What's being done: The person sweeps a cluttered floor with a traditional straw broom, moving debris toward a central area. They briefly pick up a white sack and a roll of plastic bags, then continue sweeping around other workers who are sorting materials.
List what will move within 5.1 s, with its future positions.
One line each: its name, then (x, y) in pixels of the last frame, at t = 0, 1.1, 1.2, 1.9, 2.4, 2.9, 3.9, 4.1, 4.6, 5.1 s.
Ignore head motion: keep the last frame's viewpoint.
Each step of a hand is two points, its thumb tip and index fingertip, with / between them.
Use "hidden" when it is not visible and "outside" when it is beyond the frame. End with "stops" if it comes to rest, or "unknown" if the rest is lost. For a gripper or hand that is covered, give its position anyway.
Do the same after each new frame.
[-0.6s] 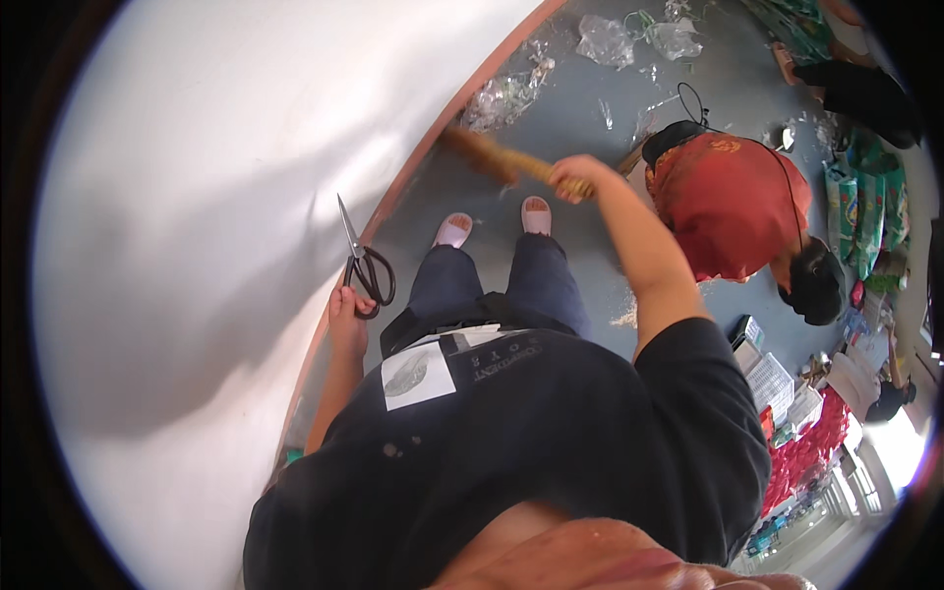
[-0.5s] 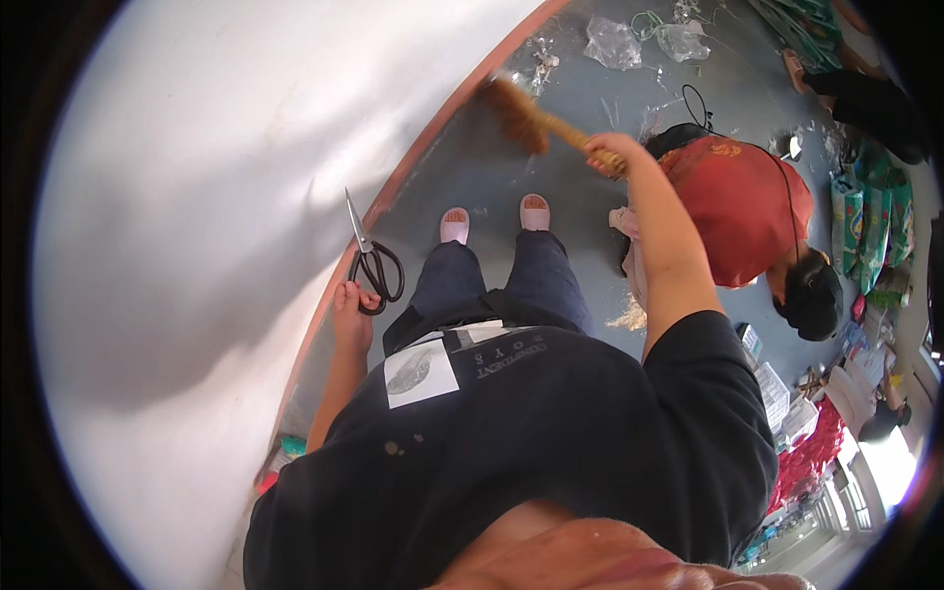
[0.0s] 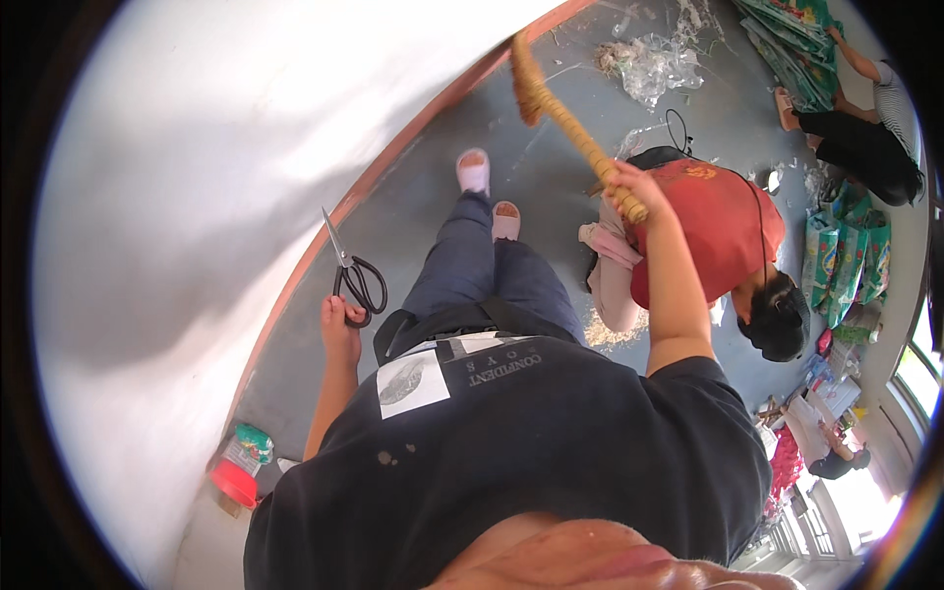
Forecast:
straw broom: (563, 121) (544, 280) (540, 294) (543, 424) (611, 397) (649, 394) (667, 415) (677, 413) (696, 404) (730, 395)
black-handled scissors: (347, 267) (343, 242) (350, 237) (458, 317) (471, 309) (524, 317) (584, 373) (598, 378) (670, 376) (703, 383)
left hand: (333, 298)/(343, 298) (325, 265)/(331, 268) (331, 262)/(337, 265) (436, 322)/(434, 317) (447, 311)/(445, 307) (509, 320)/(505, 315) (573, 380)/(571, 373) (587, 385)/(585, 377) (659, 381)/(658, 375) (699, 389)/(697, 386)
right hand: (612, 177)/(609, 159) (536, 345)/(552, 327) (530, 357)/(545, 340) (533, 425)/(528, 422) (604, 387)/(599, 385) (632, 406)/(628, 402) (648, 429)/(648, 420) (656, 420)/(658, 415) (675, 430)/(676, 421) (715, 410)/(715, 402)

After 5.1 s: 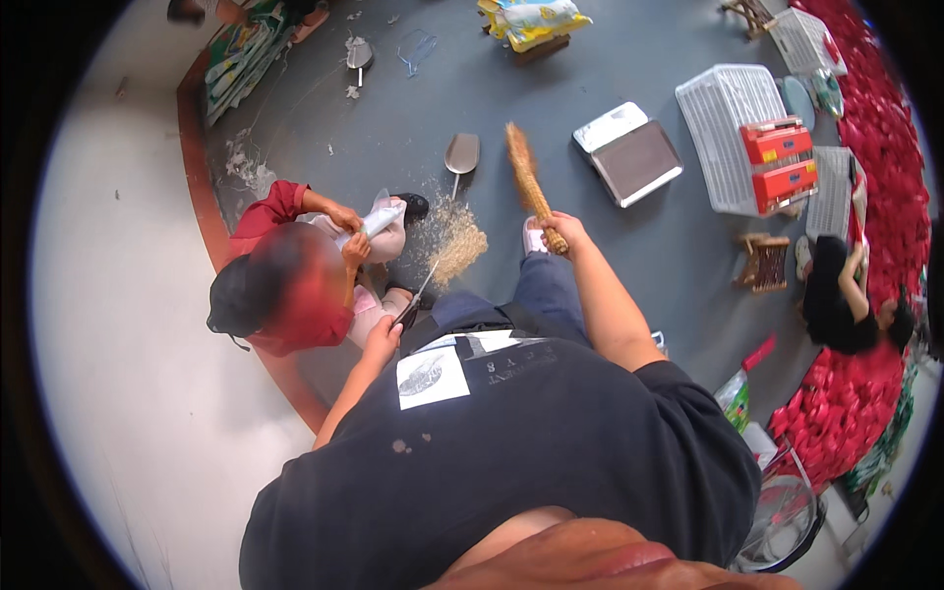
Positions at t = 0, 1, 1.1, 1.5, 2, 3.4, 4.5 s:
straw broom: (531, 186) (475, 31) (484, 13) outside outside outside outside
black-handled scissors: (416, 299) (384, 143) (383, 132) (396, 76) (379, 52) (477, 11) (397, 103)
left hand: (399, 325)/(397, 326) (379, 164)/(380, 167) (378, 151)/(379, 155) (387, 87)/(389, 92) (371, 61)/(371, 66) (476, 14)/(477, 21) (392, 113)/(398, 118)
right hand: (545, 226)/(545, 215) (521, 57)/(518, 56) (529, 37)/(524, 38) outside outside outside (584, 5)/(585, 4)

